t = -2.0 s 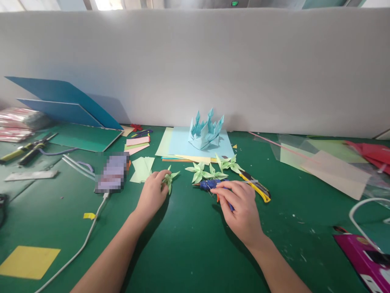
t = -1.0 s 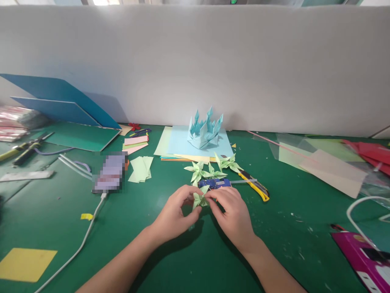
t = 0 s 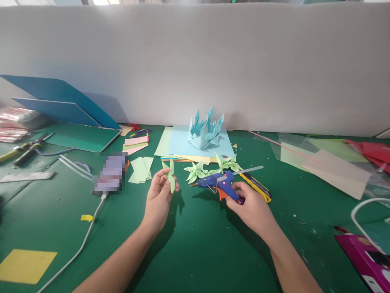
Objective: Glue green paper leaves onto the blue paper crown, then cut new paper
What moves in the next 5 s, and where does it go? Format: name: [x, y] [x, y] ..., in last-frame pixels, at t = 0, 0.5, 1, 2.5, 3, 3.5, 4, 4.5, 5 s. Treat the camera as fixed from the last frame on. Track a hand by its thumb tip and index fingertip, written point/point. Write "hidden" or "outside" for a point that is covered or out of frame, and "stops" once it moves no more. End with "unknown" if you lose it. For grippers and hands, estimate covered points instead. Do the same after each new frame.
green folded paper leaf: [171, 175] [181, 180] [186, 182] [182, 184] [184, 185] [184, 185] [185, 186] [184, 186] [181, 184]
blue hot glue gun: [221, 182] [236, 172] [236, 172] [222, 190] [224, 187] [227, 184] [229, 181] [230, 173] [234, 174]
green folded paper leaf: [211, 172] [215, 170] [217, 178] [192, 194] stops
left hand: [173, 178]/[170, 172] [182, 181]/[181, 175] [186, 183]/[186, 178] [183, 183]/[182, 174] [185, 184]/[184, 176] [186, 185]/[185, 177] [187, 185]/[185, 177] [187, 186]/[185, 177] [183, 183]/[181, 175]
right hand: [227, 197]/[228, 195] [227, 191]/[228, 188] [231, 194]/[228, 193] [222, 203]/[216, 205] [222, 202]/[218, 204] [223, 202]/[222, 203] [225, 201]/[224, 201] [226, 187]/[230, 182] [235, 183]/[237, 188]

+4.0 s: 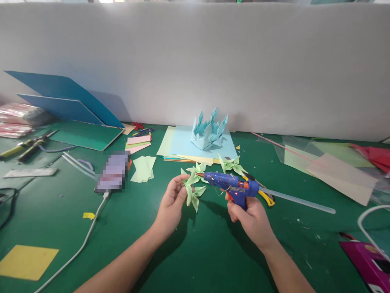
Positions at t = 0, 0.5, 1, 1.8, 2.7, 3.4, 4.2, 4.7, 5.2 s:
green folded paper leaf: [188, 186] [187, 187] [185, 185] [184, 184] [185, 184] [184, 184] [190, 189] [199, 191] [202, 194]
blue hot glue gun: [233, 183] [234, 175] [238, 176] [252, 180] [264, 202] [257, 185] [262, 166] [266, 167] [266, 167]
green folded paper leaf: [232, 165] [232, 165] [232, 165] [225, 172] [234, 176] stops
left hand: [190, 186]/[189, 178] [190, 186]/[188, 178] [186, 184]/[184, 176] [187, 184]/[184, 175] [187, 184]/[185, 177] [186, 183]/[184, 176] [193, 187]/[191, 179] [200, 193]/[197, 184] [199, 199]/[202, 190]
right hand: [228, 203]/[228, 203] [229, 189]/[234, 184] [239, 185]/[240, 190] [257, 188]/[257, 196] [271, 213]/[270, 214] [263, 193]/[262, 200] [269, 169]/[270, 175] [193, 216]/[204, 171] [210, 201]/[209, 187]

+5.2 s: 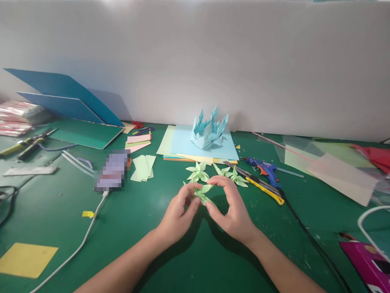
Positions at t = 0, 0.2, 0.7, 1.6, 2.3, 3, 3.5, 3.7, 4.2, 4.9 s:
green folded paper leaf: [202, 193] [201, 194] [198, 196] [196, 200] [198, 194] [198, 199] [199, 200] [198, 200] [201, 194] [203, 203]
left hand: [199, 199]/[202, 189] [198, 198]/[201, 190] [197, 199]/[202, 191] [201, 202]/[204, 196] [199, 200]/[195, 183] [197, 203]/[202, 196] [196, 205]/[204, 202] [196, 206]/[202, 202] [197, 195]/[197, 190] [199, 199]/[201, 196]
right hand: [210, 201]/[209, 186] [210, 197]/[207, 193] [207, 196]/[204, 196] [208, 193]/[205, 198] [212, 193]/[208, 198] [208, 195]/[205, 200] [205, 197]/[204, 202] [204, 198]/[205, 204] [206, 203]/[209, 196] [208, 202]/[205, 204]

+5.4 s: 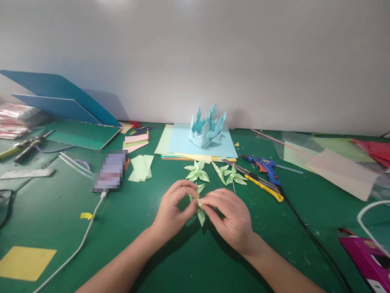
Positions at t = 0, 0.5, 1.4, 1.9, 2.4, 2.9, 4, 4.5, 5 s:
green folded paper leaf: [199, 203] [196, 200] [200, 198] [199, 199] [199, 199] [198, 198] [198, 198] [191, 190] [196, 200]
green folded paper leaf: [197, 171] [197, 171] [197, 171] [197, 171] [197, 171] [197, 171] [197, 171] [193, 170] [210, 180]
left hand: [193, 198]/[197, 201] [193, 197]/[192, 199] [197, 198]/[194, 196] [197, 198]/[196, 199] [198, 198]/[194, 200] [198, 199]/[191, 196] [196, 196]/[192, 198] [188, 186]/[186, 187] [193, 188]/[195, 191]
right hand: [205, 203]/[200, 206] [198, 215]/[202, 183] [201, 203]/[201, 193] [200, 206]/[200, 195] [200, 206]/[200, 188] [199, 206]/[199, 188] [198, 201]/[197, 184] [190, 174]/[180, 171] [213, 192]/[204, 195]

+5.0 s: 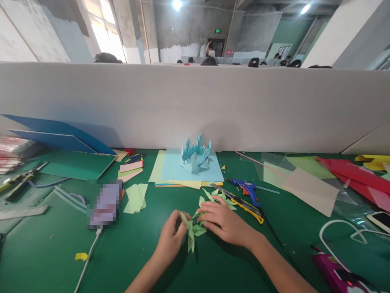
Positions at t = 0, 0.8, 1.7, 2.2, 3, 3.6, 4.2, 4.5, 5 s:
green folded paper leaf: [190, 230] [202, 234] stops
blue hot glue gun: [247, 188] [247, 188] [247, 188] [246, 187] [212, 193] [206, 200] [200, 203] [199, 203] [202, 201]
blue paper crown: [196, 156] [196, 157] [178, 176] stops
left hand: [187, 220]/[189, 222] [198, 212]/[196, 210] [175, 185]/[171, 185] [177, 186]/[175, 188] [176, 187]/[181, 190] [178, 188]/[180, 193] stops
right hand: [204, 223]/[197, 227] [190, 169]/[190, 162] [256, 197]/[260, 199] [252, 196]/[252, 198] [209, 205]/[206, 213] [200, 212]/[199, 212] [197, 213]/[198, 217] [196, 212]/[199, 217] [199, 210]/[206, 220]

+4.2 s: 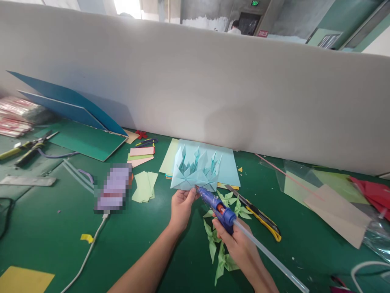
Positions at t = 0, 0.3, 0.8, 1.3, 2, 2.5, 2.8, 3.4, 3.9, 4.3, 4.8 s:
blue hot glue gun: [218, 208] [215, 207] [221, 206] [217, 210] [217, 204] [222, 203] [224, 207] [220, 206] [219, 203] [223, 203] [228, 208]
right hand: [214, 218]/[212, 220] [213, 217]/[213, 221] [217, 216]/[222, 227] [213, 220]/[216, 225] [213, 213]/[215, 219] [217, 213]/[221, 221] [219, 217]/[222, 224] [216, 217]/[214, 214] [215, 212]/[213, 212] [219, 213]/[218, 215] [223, 220]/[221, 218]

